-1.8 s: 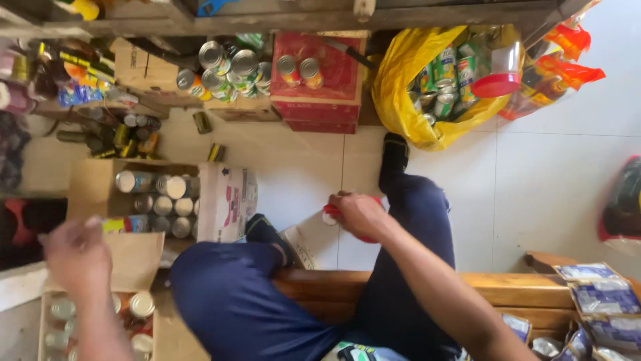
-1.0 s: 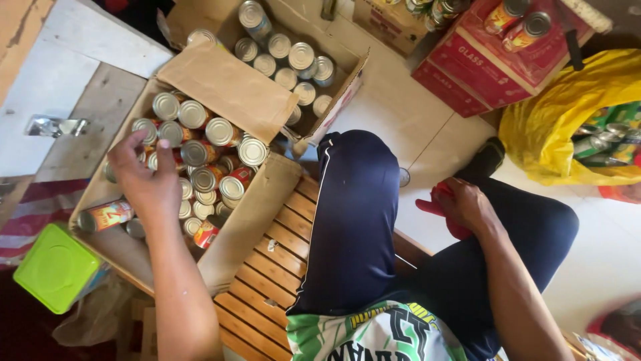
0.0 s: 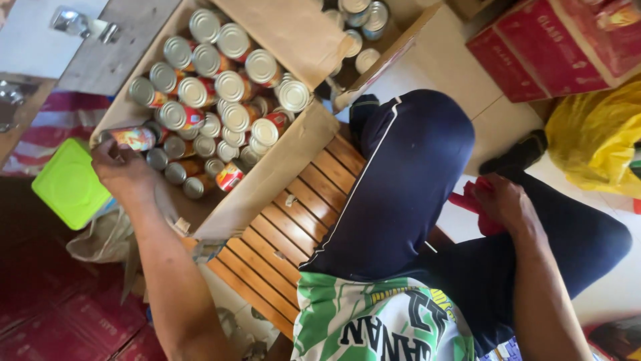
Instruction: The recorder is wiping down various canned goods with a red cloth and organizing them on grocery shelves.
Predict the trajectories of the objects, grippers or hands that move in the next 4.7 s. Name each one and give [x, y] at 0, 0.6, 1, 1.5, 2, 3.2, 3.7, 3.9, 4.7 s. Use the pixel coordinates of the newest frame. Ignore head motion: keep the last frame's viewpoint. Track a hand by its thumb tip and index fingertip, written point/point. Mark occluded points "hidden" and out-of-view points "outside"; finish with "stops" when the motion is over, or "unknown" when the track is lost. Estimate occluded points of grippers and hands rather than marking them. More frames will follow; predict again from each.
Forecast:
red cloth: [479, 206] [481, 206] [479, 202] [479, 219] [491, 214] [576, 155] [556, 168] [562, 162] [559, 169]
orange-red Lucky 7 can: [128, 139] [132, 136] [127, 131] [109, 139] outside [608, 119] [598, 119] [592, 123] [604, 120]
left hand: [125, 150]/[113, 141] [147, 145]/[116, 141] [145, 127]/[111, 123] [117, 122]/[92, 134] [488, 35]/outside [588, 101]/[638, 113] [609, 109]/[614, 121] [617, 106]/[618, 117] [620, 105]/[615, 118]
right hand: [479, 192]/[484, 182] [478, 191]/[486, 183] [472, 193]/[480, 194] [478, 204]/[482, 202] [514, 192]/[508, 188] [633, 128]/outside [568, 140]/[590, 138] [599, 136]/[616, 145] [592, 134]/[609, 141]

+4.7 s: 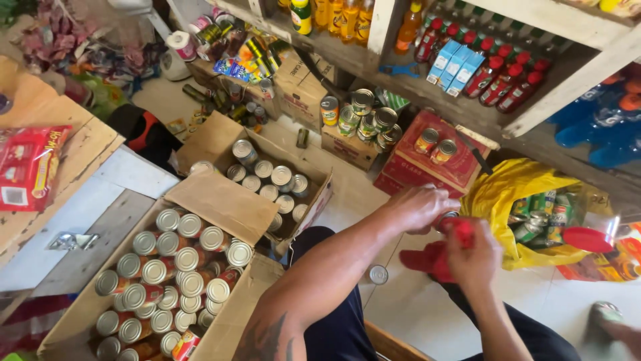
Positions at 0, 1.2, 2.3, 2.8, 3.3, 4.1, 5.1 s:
red cloth: [441, 256] [435, 255] [452, 247] [443, 244] [441, 246] [444, 246] [447, 242]
orange-red Lucky 7 can: [444, 217] [442, 216] hidden [443, 208] [450, 205] hidden [447, 207]
left hand: [447, 205]/[455, 212] [432, 218]/[443, 212] [441, 218]/[458, 207] [431, 214]/[456, 201] [437, 216]/[459, 205] [430, 214]/[452, 203] [439, 213]/[454, 205]
right hand: [444, 226]/[458, 228] [447, 225]/[456, 222] [466, 215]/[476, 210] [453, 216]/[461, 208] [448, 223]/[458, 210] [456, 216]/[467, 210] [443, 232]/[449, 215]

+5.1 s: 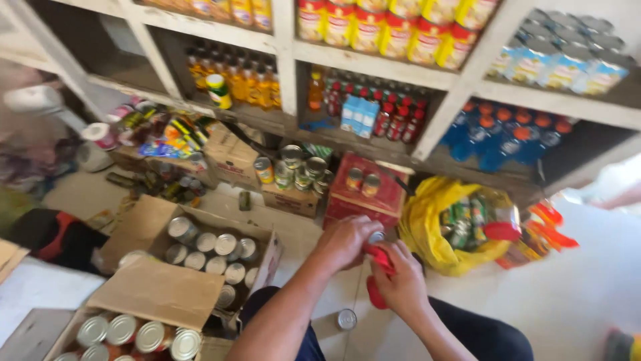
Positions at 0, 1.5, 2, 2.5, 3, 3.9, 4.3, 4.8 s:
red cloth: [379, 271] [381, 270] [385, 275] [381, 281] [380, 275] [374, 279] [377, 283] [373, 284]
orange-red Lucky 7 can: [372, 239] [367, 249] stops
left hand: [367, 245]/[376, 235] [356, 266]/[374, 247] [362, 266]/[378, 250] [359, 267]/[376, 245] [361, 268]/[377, 248] [359, 260]/[377, 246] [355, 255]/[372, 248] [354, 261]/[371, 248]
right hand: [373, 263]/[373, 246] [369, 263]/[377, 257] [379, 259]/[385, 249] [373, 271]/[372, 256] [370, 266]/[372, 256] [370, 270]/[370, 260] [376, 268]/[374, 260] [369, 272]/[369, 261]

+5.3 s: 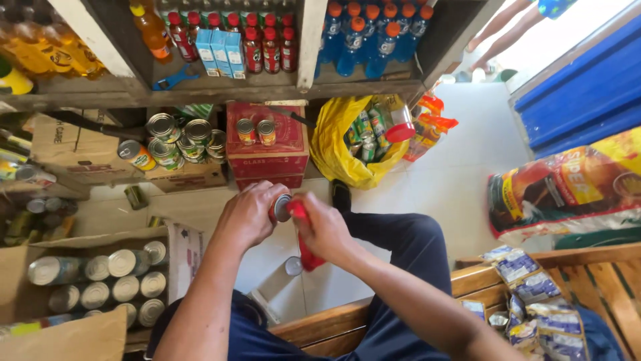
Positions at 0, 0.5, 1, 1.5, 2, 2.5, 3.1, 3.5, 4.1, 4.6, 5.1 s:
red cloth: [304, 239] [306, 226] [300, 242] [307, 236] [307, 232] [312, 226] [306, 239] [293, 239] [289, 216] [283, 227] [295, 219]
orange-red Lucky 7 can: [278, 208] [278, 209] [278, 210] [282, 209] [281, 212] [285, 209] [270, 178] [260, 184] [276, 192] [271, 191] [272, 194]
left hand: [271, 221]/[283, 202] [271, 227]/[283, 200] [268, 225]/[282, 205] [280, 225]/[288, 203] [276, 231]/[284, 209] [284, 227]/[287, 202] [267, 162]/[273, 157] [219, 159]/[266, 162] [244, 158]/[280, 168] [239, 160]/[274, 166] [248, 162]/[279, 164]
right hand: [293, 218]/[292, 204] [295, 213]/[294, 195] [280, 236]/[281, 222] [294, 230]/[293, 218] [295, 230]/[290, 212] [302, 214]/[301, 198] [298, 223]/[297, 214] [284, 225]/[282, 215] [273, 181]/[276, 172] [266, 179]/[271, 170] [278, 179]/[280, 171]

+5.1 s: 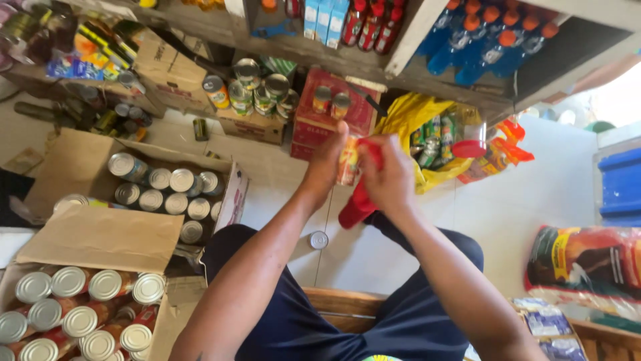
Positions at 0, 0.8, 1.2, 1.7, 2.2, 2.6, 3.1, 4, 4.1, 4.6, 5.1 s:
red cloth: [361, 193] [367, 186] [364, 185] [358, 175] [355, 195] [367, 196] [363, 194] [347, 184] [351, 177] [348, 171] [339, 178]
orange-red Lucky 7 can: [349, 161] [351, 159] [352, 158] [345, 151] [342, 152] [349, 154] [352, 157] [338, 152] [338, 152] [332, 154] [329, 148]
left hand: [347, 122]/[361, 137] [354, 130]/[361, 145] [361, 130]/[363, 142] [349, 117]/[356, 135] [345, 119]/[352, 133] [351, 125]/[357, 134] [351, 126]/[363, 133] [338, 115]/[355, 127] [332, 116]/[348, 127] [331, 113]/[347, 127] [330, 118]/[348, 134]
right hand: [360, 149]/[364, 144] [380, 178]/[380, 169] [395, 154]/[390, 137] [375, 198]/[390, 159] [367, 178]/[367, 168] [374, 191]/[371, 190] [376, 180]/[389, 151] [346, 152]/[350, 136] [351, 141]/[356, 122] [344, 137]/[347, 116] [339, 140]/[335, 120]

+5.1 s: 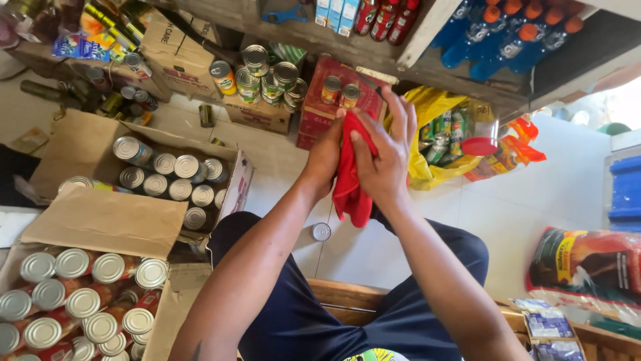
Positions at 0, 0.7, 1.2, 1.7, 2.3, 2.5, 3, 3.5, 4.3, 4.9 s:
red cloth: [353, 168] [335, 174] [333, 179] [335, 178] [337, 181] [339, 183] [345, 167] [351, 169] [352, 184] [357, 174]
orange-red Lucky 7 can: [342, 137] [337, 128] [337, 127] [337, 124] [334, 129] [333, 130] [342, 126] [352, 137] [356, 134] [354, 141]
left hand: [343, 106]/[361, 124] [316, 100]/[339, 111] [323, 96]/[338, 100] [319, 93]/[339, 99] [316, 96]/[335, 89] [314, 98]/[323, 89] [319, 102]/[337, 100] [338, 107]/[360, 128] [339, 101]/[362, 116] [340, 105]/[362, 114]
right hand: [353, 129]/[350, 108] [337, 161]/[347, 126] [340, 151]/[346, 112] [345, 144]/[352, 106] [350, 150]/[355, 112] [354, 148]/[358, 113] [337, 157]/[346, 126] [355, 152]/[357, 131] [352, 164]/[353, 142] [361, 155]/[363, 132]

